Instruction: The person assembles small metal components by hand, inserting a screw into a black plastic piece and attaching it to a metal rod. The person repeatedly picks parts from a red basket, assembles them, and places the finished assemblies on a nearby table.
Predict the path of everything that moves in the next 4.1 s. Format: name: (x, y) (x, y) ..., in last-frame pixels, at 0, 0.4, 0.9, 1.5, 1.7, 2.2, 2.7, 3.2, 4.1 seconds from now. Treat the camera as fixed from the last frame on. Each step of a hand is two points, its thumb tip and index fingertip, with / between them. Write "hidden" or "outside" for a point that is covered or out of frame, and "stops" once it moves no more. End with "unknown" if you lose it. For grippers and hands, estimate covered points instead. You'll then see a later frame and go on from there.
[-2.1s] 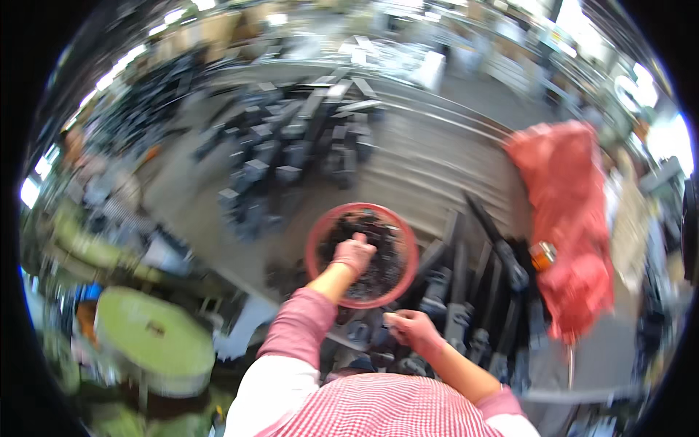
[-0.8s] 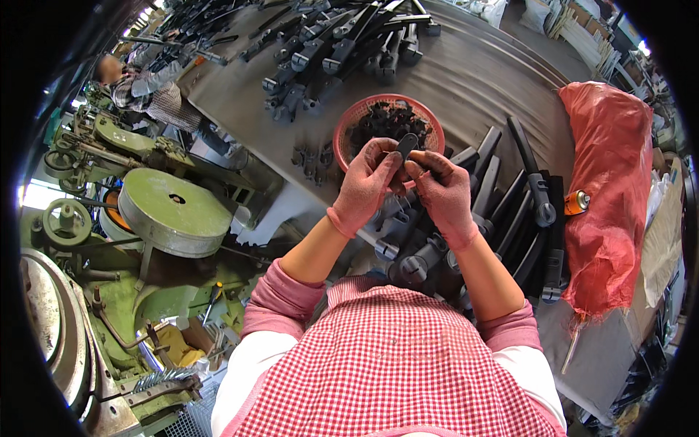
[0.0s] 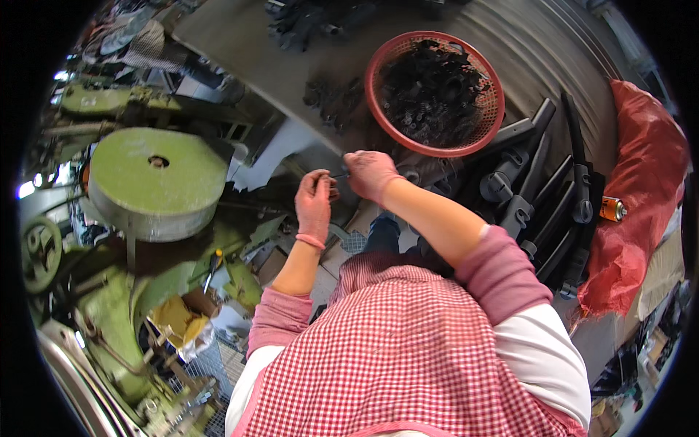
small black plastic lever: hidden hidden (446, 139) (438, 155) (452, 184) (435, 214) (393, 199) hidden hidden
small metal spring: hidden hidden (461, 162) (460, 184) (480, 218) hidden hidden hidden hidden
left hand: (326, 175)/(329, 171) (404, 102)/(400, 98) (455, 147)/(453, 133) (447, 184)/(450, 176) (461, 209)/(463, 195) (423, 224)/(429, 217) (384, 209)/(389, 210) (362, 158)/(357, 147) (458, 127)/(463, 126)
right hand: (354, 176)/(356, 167) (374, 176)/(371, 168) (471, 153)/(467, 157) (478, 204)/(472, 170) (503, 223)/(485, 201) (452, 228)/(446, 222) (400, 206)/(394, 204) (415, 190)/(411, 184) (515, 199)/(500, 192)

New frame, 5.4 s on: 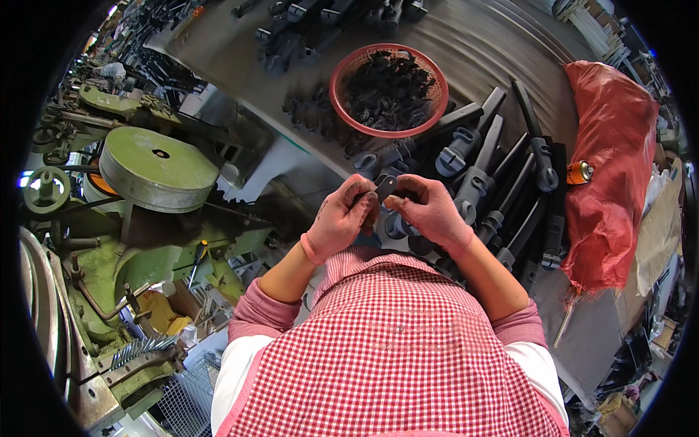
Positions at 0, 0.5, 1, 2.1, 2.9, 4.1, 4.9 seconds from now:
small black plastic lever: (384, 189) (337, 164) hidden hidden hidden hidden hidden
small black plastic lever: hidden hidden hidden (420, 100) (482, 162) (535, 235) (292, 308)
black tube with plastic joint: hidden hidden hidden hidden hidden (463, 189) (270, 274)
left hand: (370, 194)/(373, 197) (320, 173)/(319, 163) (363, 121)/(363, 119) (407, 94)/(412, 96) (474, 159)/(474, 159) (508, 149)/(506, 167) (247, 288)/(250, 288)
right hand: (389, 197)/(387, 194) (338, 176)/(342, 168) (357, 162)/(354, 157) (444, 131)/(442, 128) (464, 173)/(475, 166) (545, 238)/(534, 231) (298, 328)/(299, 301)

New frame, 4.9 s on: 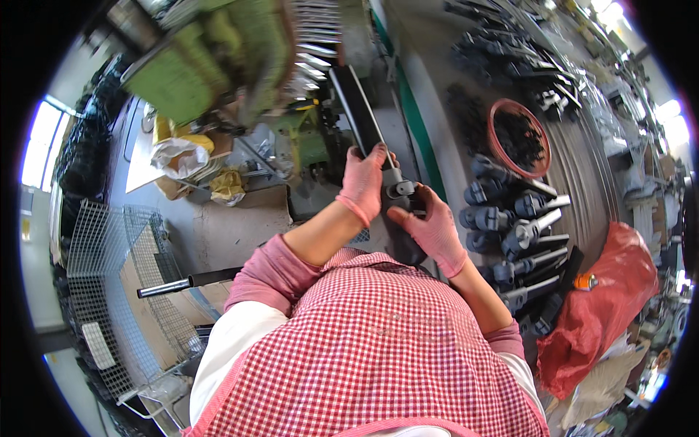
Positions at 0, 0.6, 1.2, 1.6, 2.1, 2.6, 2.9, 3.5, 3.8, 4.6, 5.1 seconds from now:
small black plastic lever: (404, 189) (337, 157) (277, 133) (287, 143) hidden hidden hidden hidden hidden hidden hidden
black tube with plastic joint: (377, 162) (291, 118) (285, 120) (276, 134) (260, 147) (423, 113) (500, 39) hidden hidden hidden hidden
black tube with plastic joint: hidden hidden hidden hidden hidden (547, 226) (551, 223) (517, 188) (420, 148) (406, 122) (331, 154)
small black plastic lever: hidden hidden hidden hidden hidden hidden hidden hidden hidden (418, 170) (362, 162)
left hand: (384, 143)/(379, 147) (247, 138)/(255, 137) (251, 113)/(258, 109) (258, 128)/(264, 130) (234, 137)/(239, 143) (261, 212)/(269, 213) (347, 183)/(353, 186) (494, 164)/(493, 171) (409, 130)/(415, 136) (397, 106)/(405, 124) (323, 121)/(334, 131)
right hand: (397, 208)/(408, 192) (275, 142)/(288, 148) (271, 160)/(284, 140) (281, 169)/(297, 145) (269, 175)/(287, 145) (431, 135)/(436, 132) (535, 196)/(547, 205) (488, 200)/(501, 197) (464, 156)/(466, 156) (430, 172)/(426, 171) (350, 187)/(361, 167)

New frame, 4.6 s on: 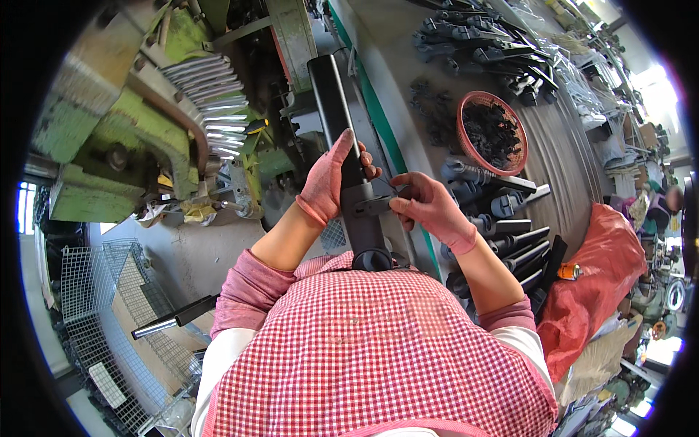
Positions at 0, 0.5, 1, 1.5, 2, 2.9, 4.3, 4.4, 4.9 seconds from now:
black tube with plastic joint: (352, 169) (276, 213) (157, 217) (178, 210) (188, 200) (352, 217) hidden hidden hidden
small black plastic lever: (378, 202) (317, 197) (268, 191) (231, 187) (232, 186) (366, 223) hidden hidden hidden
black tube with plastic joint: hidden hidden hidden hidden hidden hidden (387, 169) (378, 169) (331, 192)
left hand: (348, 131)/(359, 150) (269, 157)/(283, 165) (204, 156)/(207, 142) (199, 172)/(206, 174) (205, 168)/(211, 168) (195, 230)/(201, 237) (398, 134)/(406, 144) (381, 135)/(389, 144) (335, 181)/(340, 172)
right hand: (391, 204)/(387, 202) (307, 228)/(318, 201) (217, 195)/(222, 184) (234, 209)/(242, 175) (233, 213)/(245, 184) (347, 239)/(357, 219) (432, 164)/(427, 167) (435, 156)/(432, 161) (417, 142)/(421, 142)

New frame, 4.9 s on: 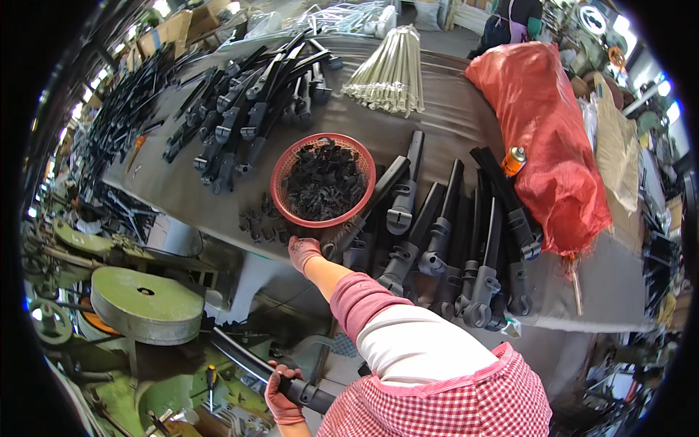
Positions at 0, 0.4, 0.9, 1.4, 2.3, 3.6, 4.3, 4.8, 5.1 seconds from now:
black tube with plastic joint: (282, 382) (281, 375) (271, 383) (268, 408) outside (271, 404) hidden hidden hidden
small black plastic lever: hidden (287, 280) (315, 392) (275, 404) (230, 436) hidden hidden hidden hidden
black tube with plastic joint: hidden hidden hidden hidden hidden hidden (485, 248) (378, 274) (300, 344)
left hand: (275, 376)/(272, 363) (276, 371)/(280, 358) (253, 368)/(266, 368) (229, 404)/(235, 398) outside/(212, 431) outside (296, 382)/(300, 379) (336, 293)/(344, 280) (284, 333)/(291, 326)
right hand: (297, 251)/(300, 245) (293, 287)/(293, 279) (322, 385)/(318, 381) (298, 424)/(281, 400) outside/(232, 431) (298, 419)/(294, 394) (475, 246)/(497, 235) (366, 282)/(374, 254) (298, 292)/(302, 285)

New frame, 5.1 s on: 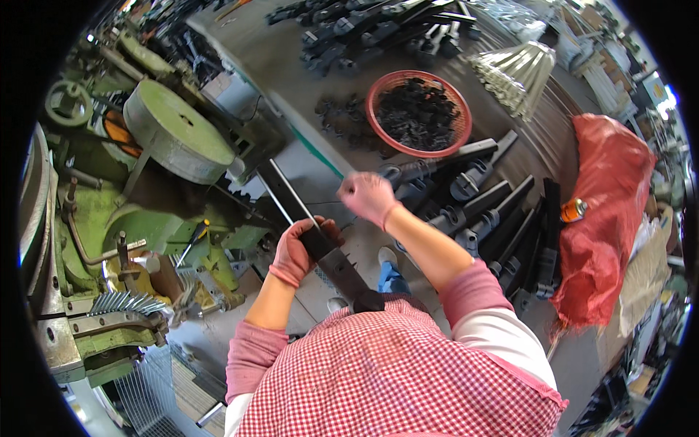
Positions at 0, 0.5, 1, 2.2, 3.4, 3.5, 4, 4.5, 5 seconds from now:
black tube with plastic joint: (317, 240) (277, 268) (264, 263) (171, 298) (189, 294) (184, 296) (277, 230) hidden hidden
small black plastic lever: hidden hidden (307, 272) hidden (202, 297) hidden hidden hidden hidden
left hand: (309, 221)/(320, 219) (266, 245)/(278, 250) (246, 235)/(263, 245) (154, 287)/(159, 280) (182, 286)/(185, 279) (181, 291)/(186, 282) (207, 326)/(211, 328) (265, 306)/(271, 306) (329, 234)/(337, 234)
right hand: (343, 192)/(349, 188) (381, 156)/(385, 149) (324, 268)/(313, 262) (185, 319)/(193, 300) (214, 318)/(205, 286) (215, 323)/(208, 290) (290, 263)/(298, 248) (464, 172)/(486, 180) (470, 160)/(468, 164)

